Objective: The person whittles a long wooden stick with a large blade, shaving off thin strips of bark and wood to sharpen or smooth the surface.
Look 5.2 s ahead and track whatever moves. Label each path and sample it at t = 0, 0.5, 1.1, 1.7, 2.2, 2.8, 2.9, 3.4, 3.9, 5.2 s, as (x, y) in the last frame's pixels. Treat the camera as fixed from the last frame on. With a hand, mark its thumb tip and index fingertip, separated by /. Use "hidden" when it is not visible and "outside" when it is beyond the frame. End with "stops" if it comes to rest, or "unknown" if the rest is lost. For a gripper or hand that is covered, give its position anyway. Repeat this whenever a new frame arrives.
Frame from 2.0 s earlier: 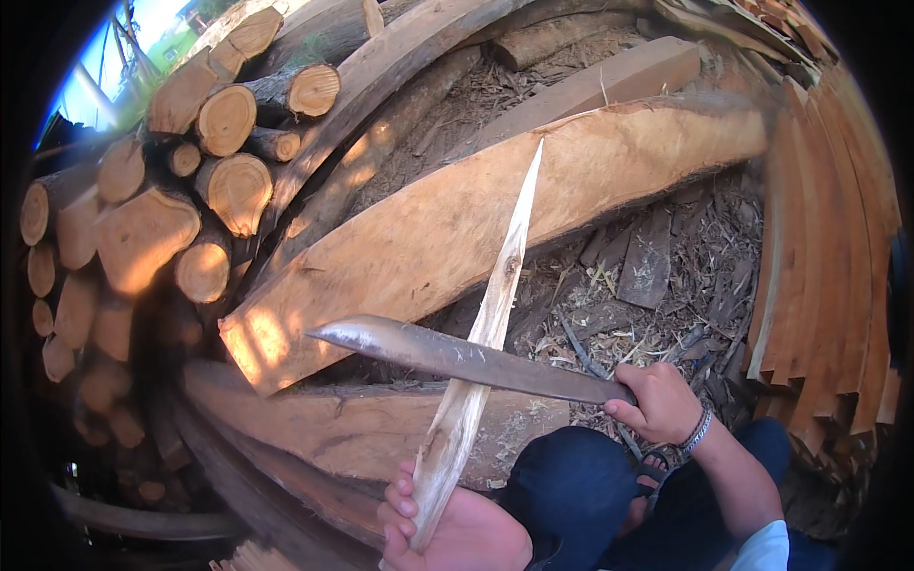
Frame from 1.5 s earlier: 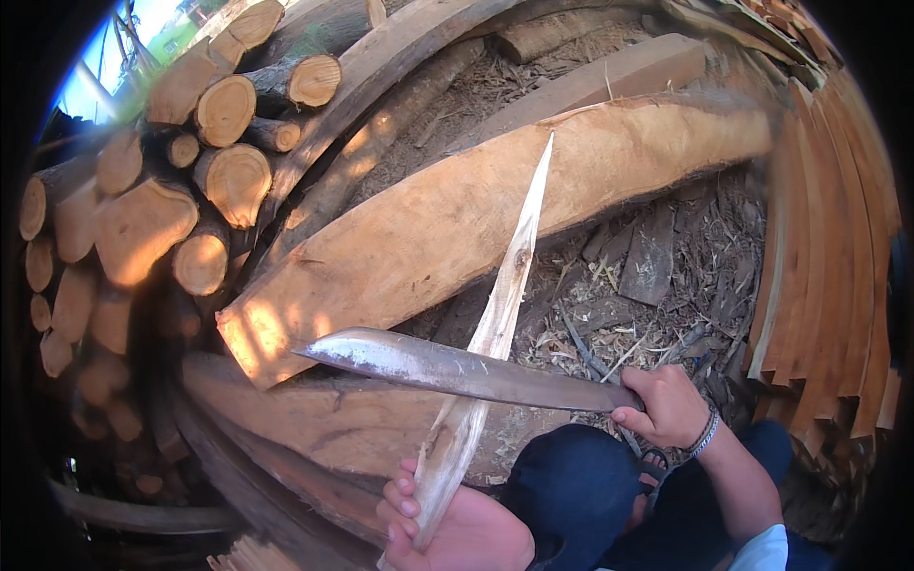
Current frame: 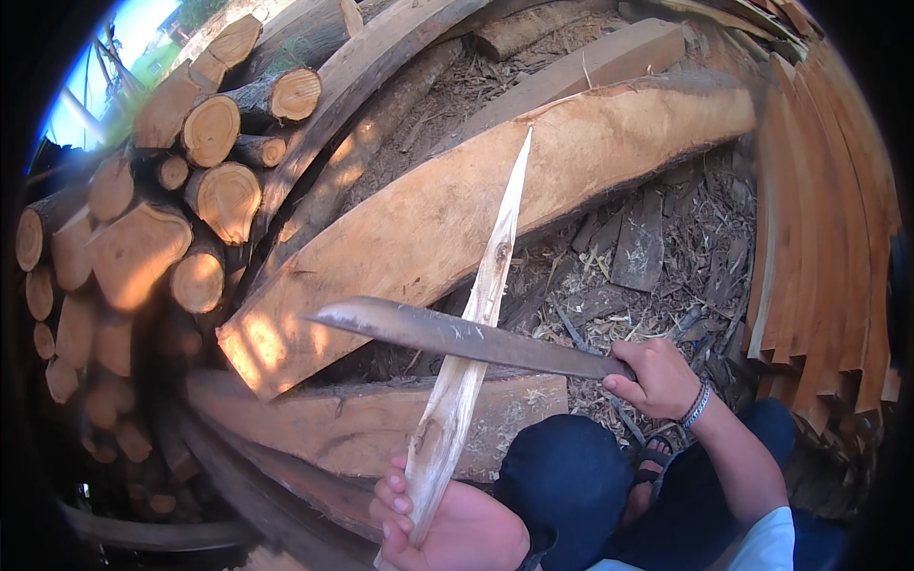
long pointed wooden stick: (476, 323) (487, 323) (490, 327) (486, 343) (495, 344) (501, 341) (500, 342) (497, 343) (510, 338) (507, 338)
steel machete: (483, 344) (479, 358) (484, 335) (465, 393) (478, 339) (490, 317) (469, 390) (464, 388) (500, 301) (474, 377)
left hand: (380, 520)/(398, 522) (391, 524)/(404, 524) (395, 526)/(410, 528) (412, 542)/(421, 540) (422, 545)/(429, 544) (437, 553)/(439, 549) (437, 552)/(435, 549) (433, 529)/(431, 529) (452, 537)/(446, 536) outside/(446, 538)
right hand: (599, 383)/(623, 372) (606, 392)/(631, 385) (609, 368)/(630, 366) (605, 426)/(631, 408) (605, 408)/(630, 397) (610, 401)/(632, 394) (608, 414)/(631, 402) (597, 432)/(627, 414) (615, 375)/(635, 376) (602, 418)/(632, 407)

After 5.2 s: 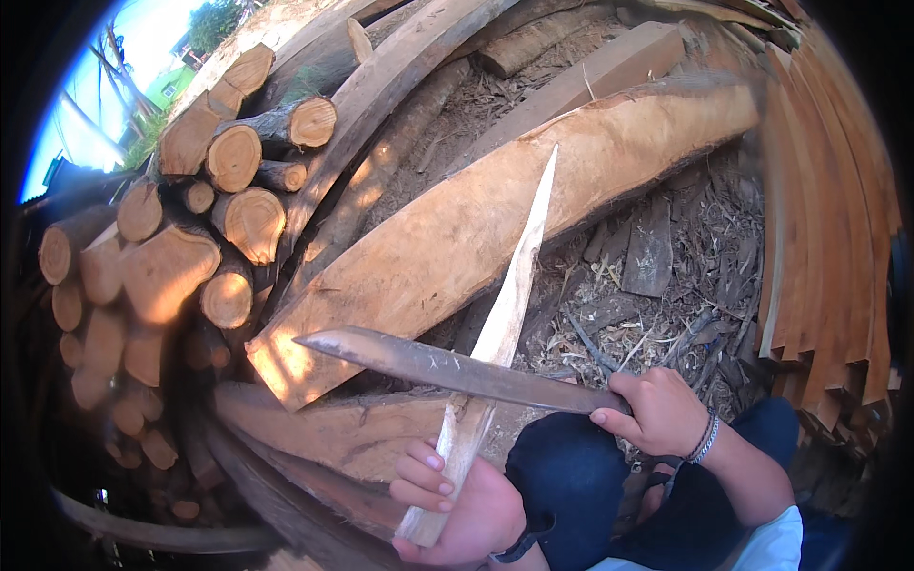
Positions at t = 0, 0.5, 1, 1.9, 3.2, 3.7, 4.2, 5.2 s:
long pointed wooden stick: (497, 340) (505, 342) (505, 341) (502, 326) (503, 320) (506, 321) (511, 310) (515, 306)
steel machete: (478, 378) (473, 379) (503, 312) (488, 352) (483, 376) (507, 320) (500, 337) (515, 316)
left hand: (397, 540)/(443, 514) (402, 543)/(443, 522) (406, 543)/(448, 522) (384, 524)/(425, 510) (380, 493)/(417, 482) (384, 494)/(416, 483) (381, 476)/(412, 468) (380, 468)/(405, 460)
right hand: (594, 414)/(627, 405) (590, 413)/(621, 407) (596, 387)/(624, 391) (594, 407)/(622, 399) (588, 407)/(618, 395) (596, 380)/(621, 381) (594, 378)/(620, 377) (589, 369)/(612, 371)

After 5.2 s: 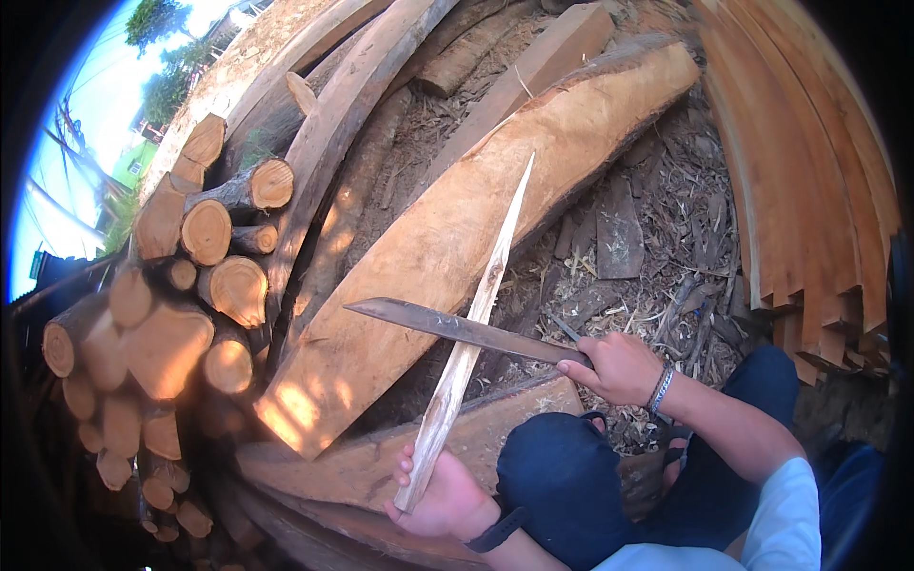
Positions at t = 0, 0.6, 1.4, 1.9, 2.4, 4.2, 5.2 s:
long pointed wooden stick: (476, 325) (469, 316) (672, 261) (631, 171) (571, 180) (564, 198) (643, 188)
steel machete: (478, 334) (471, 306) (673, 137) (643, 79) (573, 226) (553, 220) (626, 123)
left hand: (384, 497)/(402, 485) (381, 508)/(404, 496) (601, 481)/(603, 418) (629, 328)/(613, 312) (582, 331)/(570, 323) (582, 318)/(578, 308) (674, 319)/(667, 321)
right hand: (558, 370)/(587, 364) (550, 378)/(577, 372) (654, 250)/(662, 270) (681, 230)/(688, 242) (665, 284)/(710, 267) (651, 275)/(672, 286) (670, 216)/(667, 253)

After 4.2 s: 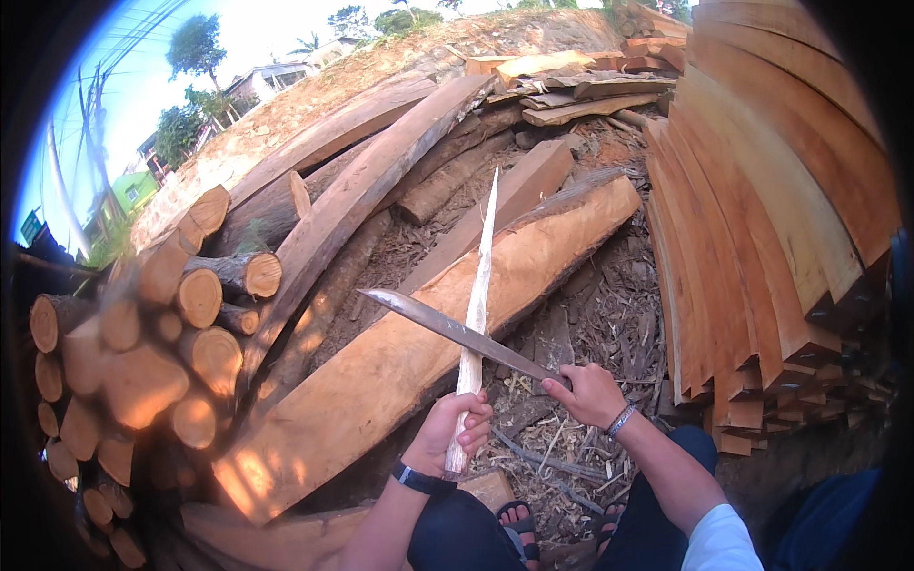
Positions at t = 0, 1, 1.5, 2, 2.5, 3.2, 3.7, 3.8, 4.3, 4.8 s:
long pointed wooden stick: (474, 325) (529, 317) (544, 317) (568, 335) (539, 343) (542, 340) (544, 340) (538, 340) (545, 346) (538, 340)
steel machete: (474, 341) (539, 267) (543, 259) (583, 243) (543, 263) (552, 263) (558, 259) (555, 265) (558, 255) (549, 265)
left hand: (483, 405)/(481, 399) (554, 406)/(550, 408) (568, 414)/(565, 413) (580, 439)/(574, 440) (560, 448)/(558, 452) (559, 448)/(552, 451) (558, 450)/(548, 456) (555, 446)/(546, 451) (561, 452)/(552, 458) (557, 440)/(550, 443)
right hand: (544, 379)/(570, 388) (568, 335)/(571, 364) (581, 332)/(581, 355) (600, 309)/(594, 343) (584, 327)/(589, 352) (587, 326)/(591, 352) (584, 321)/(590, 347) (581, 328)/(588, 355) (588, 320)/(592, 348) (579, 335)/(583, 359)

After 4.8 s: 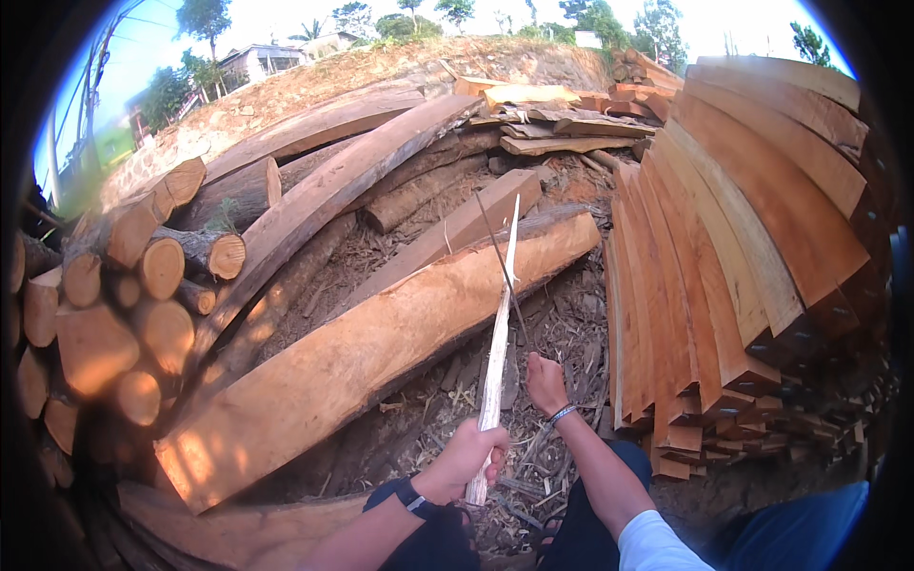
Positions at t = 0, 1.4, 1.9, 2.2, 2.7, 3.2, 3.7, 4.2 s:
long pointed wooden stick: (497, 348) (510, 324) (512, 321) (510, 316) (440, 227) (412, 203) (395, 218) (382, 213)
steel machete: (510, 285) (510, 306) (506, 317) (502, 329) (597, 287) (575, 279) (537, 286) (519, 294)
left hand: (508, 442)/(502, 444) (505, 468)/(502, 456) (507, 476)/(501, 466) (517, 474)/(503, 458) (474, 379)/(463, 373) (453, 367)/(440, 358) (438, 372)/(421, 359) (434, 377)/(417, 366)
right hand: (530, 353)/(532, 376) (539, 371)/(546, 373) (543, 374)/(552, 371) (540, 379)/(551, 374) (578, 357)/(549, 371) (568, 358)/(546, 374) (547, 363)/(533, 385) (535, 366)/(527, 388)

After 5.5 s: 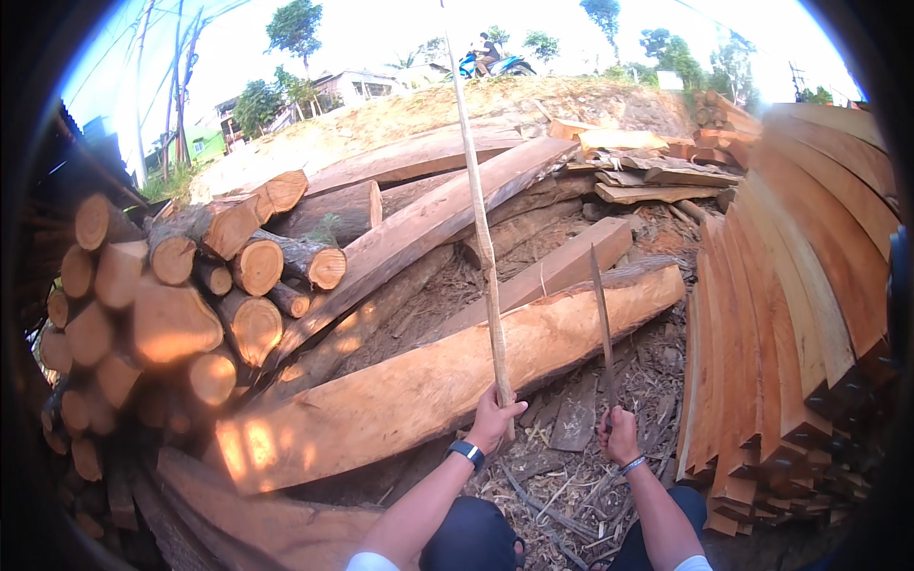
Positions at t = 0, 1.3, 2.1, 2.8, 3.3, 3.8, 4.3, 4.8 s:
long pointed wooden stick: (487, 257) (506, 308) (528, 313) (567, 351) (567, 359) (559, 359) (552, 357) (548, 360)
steel machete: (606, 335) (599, 338) (587, 337) (543, 378) (547, 376) (549, 373) (549, 374) (543, 387)
left hand: (527, 407)/(512, 396) (529, 385)/(520, 390) (525, 382)/(521, 381) (546, 403)/(536, 395) (544, 408)/(535, 401) (539, 405)/(528, 402) (533, 404)/(522, 400) (530, 406)/(519, 402)
right hand: (617, 407)/(605, 429) (614, 406)/(602, 433) (606, 409)/(600, 434) (583, 420)/(607, 427) stops

